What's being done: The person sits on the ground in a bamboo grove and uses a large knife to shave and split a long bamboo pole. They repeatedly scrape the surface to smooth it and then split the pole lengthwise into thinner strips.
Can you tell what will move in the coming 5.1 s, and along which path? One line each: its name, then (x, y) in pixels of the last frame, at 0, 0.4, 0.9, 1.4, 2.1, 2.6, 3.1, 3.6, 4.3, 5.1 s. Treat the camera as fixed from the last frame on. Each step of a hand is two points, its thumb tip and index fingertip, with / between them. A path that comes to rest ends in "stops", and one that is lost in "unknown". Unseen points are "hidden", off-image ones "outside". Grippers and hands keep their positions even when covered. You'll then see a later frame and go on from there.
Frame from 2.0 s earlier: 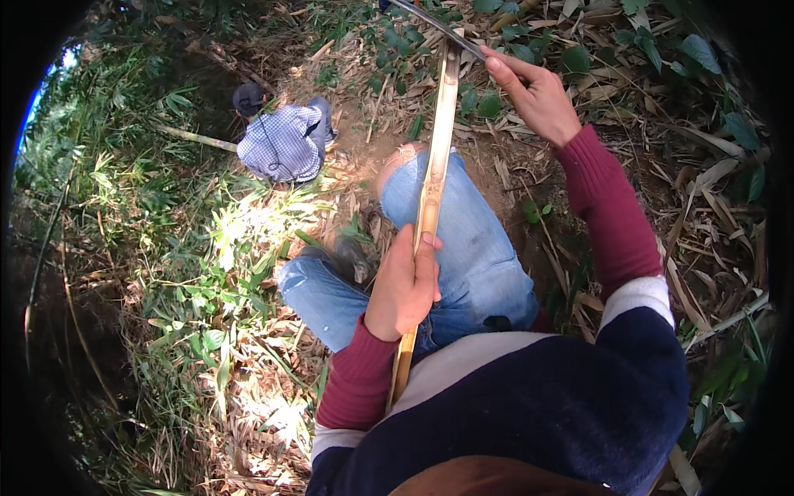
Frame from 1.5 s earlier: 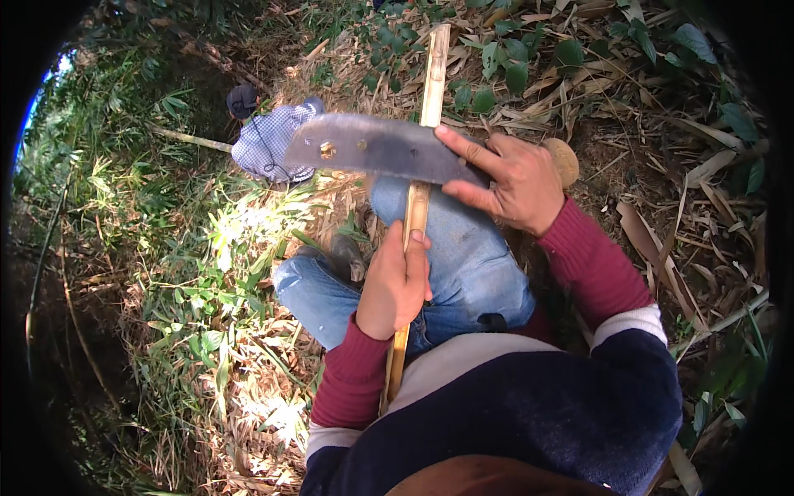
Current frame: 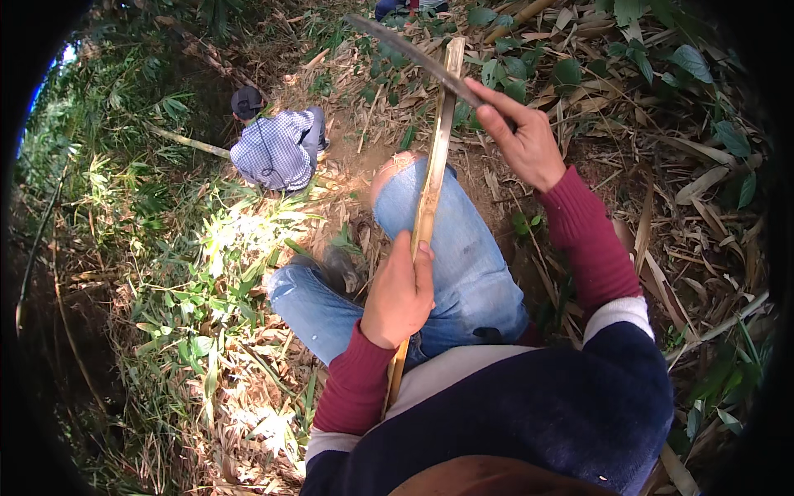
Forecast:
large knife with wooden handle: (447, 78) (416, 174) (443, 99) (424, 158) (415, 214) (457, 57) (410, 229) (436, 72) (412, 175) (525, 112)
split bamboo strip: (424, 226) (421, 224) (424, 220) (422, 223) (421, 247) (421, 222) (428, 192) (421, 224) (423, 227) (406, 226)
left hand: (425, 245)/(420, 258) (422, 247)/(421, 260) (422, 242)/(424, 258) (422, 245)/(423, 260) (423, 255)/(418, 259) (420, 242)/(415, 256) (423, 251)/(425, 265) (421, 241)/(426, 259) (425, 260)/(417, 259) (403, 241)/(423, 254)
right hand: (477, 114)/(471, 85) (448, 216)/(442, 152) (480, 146)/(476, 98) (453, 194)/(446, 132) (448, 247)/(436, 179) (467, 80)/(474, 52) (437, 263)/(421, 197) (452, 98)/(456, 61) (447, 218)/(442, 152) (513, 126)/(514, 137)

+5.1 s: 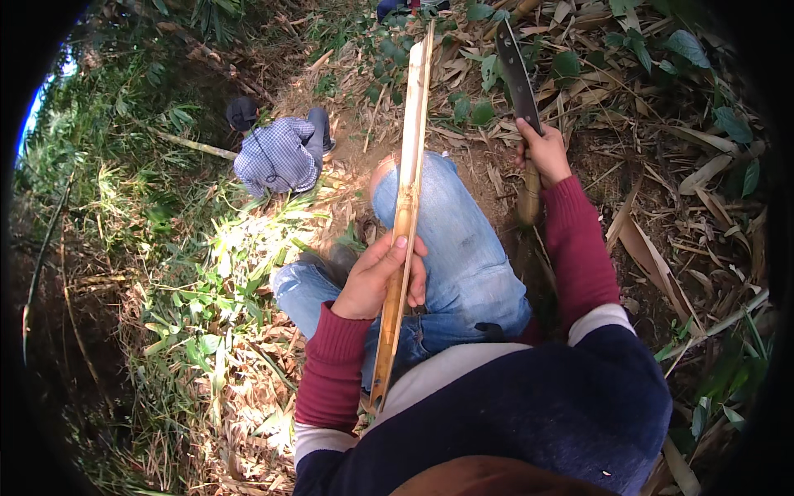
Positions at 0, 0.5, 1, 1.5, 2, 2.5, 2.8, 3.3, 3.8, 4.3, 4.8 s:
large knife with wooden handle: (525, 105) (505, 117) (536, 133) (563, 124) (480, 125) (459, 129) (426, 171) (413, 184) (438, 86) (425, 165) (443, 70)
split bamboo strip: (404, 221) (432, 219) (430, 231) (472, 238) (445, 233) (443, 237) (423, 232) stops
left hand: (402, 235)/(423, 248) (433, 239)/(427, 208) (434, 242)/(449, 241) (447, 261)/(477, 262) (420, 228)/(400, 209) (405, 226)/(398, 240) (426, 247)/(431, 249) stops
right hand: (513, 120)/(514, 131) (526, 112)/(505, 150) (563, 122)/(527, 142) (599, 131)/(547, 134) (506, 189)/(490, 137) (494, 183)/(478, 145) (451, 217)/(452, 156) (436, 222)/(456, 164) (447, 116)/(470, 92) (448, 200)/(466, 146) (456, 91)/(478, 76)

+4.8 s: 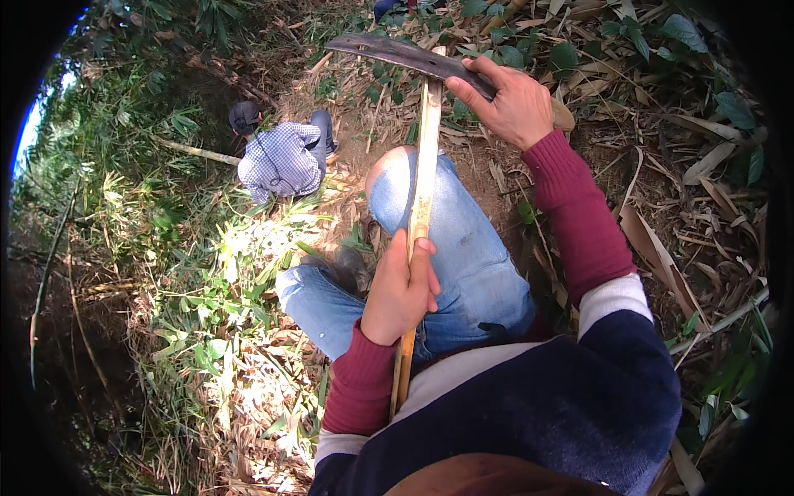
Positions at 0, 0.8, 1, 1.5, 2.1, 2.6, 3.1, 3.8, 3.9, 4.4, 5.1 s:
large knife with wooden handle: (437, 67) (404, 230) (403, 229) (416, 112) (404, 211) (421, 84) (407, 236) (418, 144) (405, 191) (408, 161) (487, 68)
split bamboo strip: (418, 229) (414, 265) (418, 262) (422, 232) (419, 243) (422, 235) (420, 265) (427, 229) stops
right hand: (450, 88)/(473, 71) (438, 266)/(422, 201) (437, 263)/(420, 201) (442, 139)/(436, 94) (436, 241)/(419, 179) (443, 110)/(443, 74) (440, 260)/(422, 199) (456, 185)/(450, 129) (444, 228)/(434, 162) (442, 195)/(434, 137) (503, 99)/(497, 72)

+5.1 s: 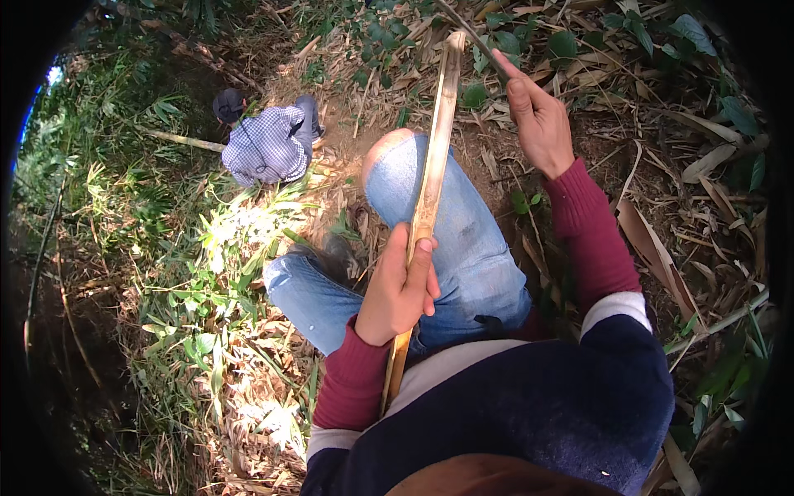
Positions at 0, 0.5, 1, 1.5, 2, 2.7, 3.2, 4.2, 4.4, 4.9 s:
large knife with wooden handle: (486, 52) (401, 230) (429, 112) (408, 223) (417, 178) (402, 231) (460, 45) (443, 77) (450, 79) (439, 100)
split bamboo strip: (423, 223) (426, 184) (420, 222) (414, 257) (417, 223) (425, 187) (424, 225) stops
right hand: (503, 85)/(496, 57) (429, 256)/(411, 190) (462, 154)/(461, 101) (435, 252)/(411, 187) (447, 202)/(434, 140) (428, 262)/(410, 196) (475, 75)/(483, 48) (462, 108)/(467, 66) (467, 119)/(469, 76) (461, 138)/(464, 89)

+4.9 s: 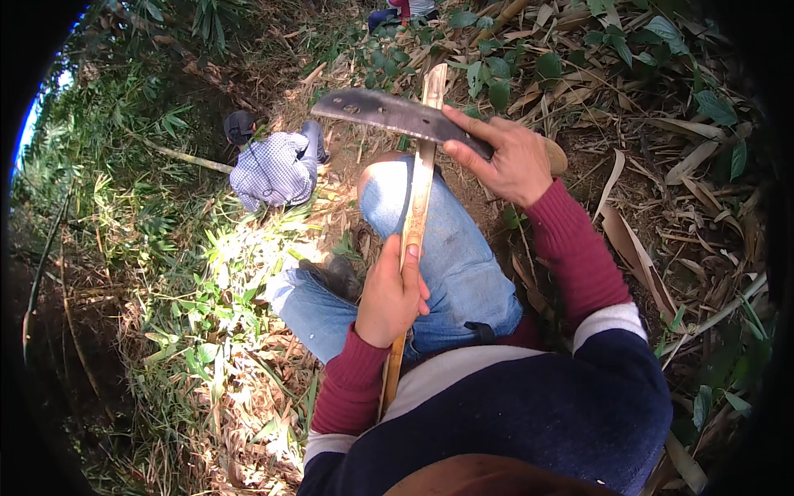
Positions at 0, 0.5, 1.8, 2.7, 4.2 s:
large knife with wooden handle: (428, 124) (411, 187) (402, 194) (423, 102) (403, 203)
right hand: (447, 158)/(450, 114) (440, 217)/(435, 165) (429, 228)/(422, 171) (429, 137)/(437, 96) (425, 236)/(430, 178)

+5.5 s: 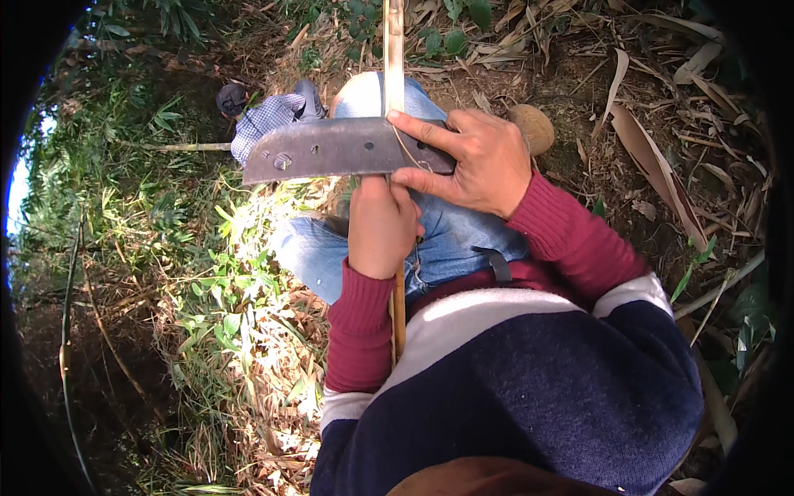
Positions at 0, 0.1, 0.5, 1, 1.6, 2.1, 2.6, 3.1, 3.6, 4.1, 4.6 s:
large knife with wooden handle: (385, 146) (386, 89) outside (377, 137) (387, 14) (392, 56) (390, 46) (390, 107) (397, 20) (500, 49) hidden
split bamboo strip: (395, 180) (394, 170) (394, 166) (390, 175) (393, 172) (400, 174) (399, 175) (400, 175) (401, 174) (396, 169) (398, 153)
left hand: (395, 175)/(402, 180) (397, 168)/(399, 178) (397, 166)/(394, 176) (398, 172)/(403, 177) (397, 165)/(399, 176) (403, 171)/(407, 185) (404, 172)/(403, 181) (404, 173)/(406, 179) (405, 173)/(403, 177) (390, 169)/(415, 180) (393, 168)/(382, 166)
right hand: (403, 171)/(398, 110) (400, 123)/(405, 71) (389, 15)/outside (402, 172)/(402, 115) (384, 31)/outside (415, 85)/(416, 54) (404, 79)/(414, 40) (415, 139)/(413, 90) (402, 38)/(419, 12) (482, 49)/(487, 64) (475, 155)/(482, 153)

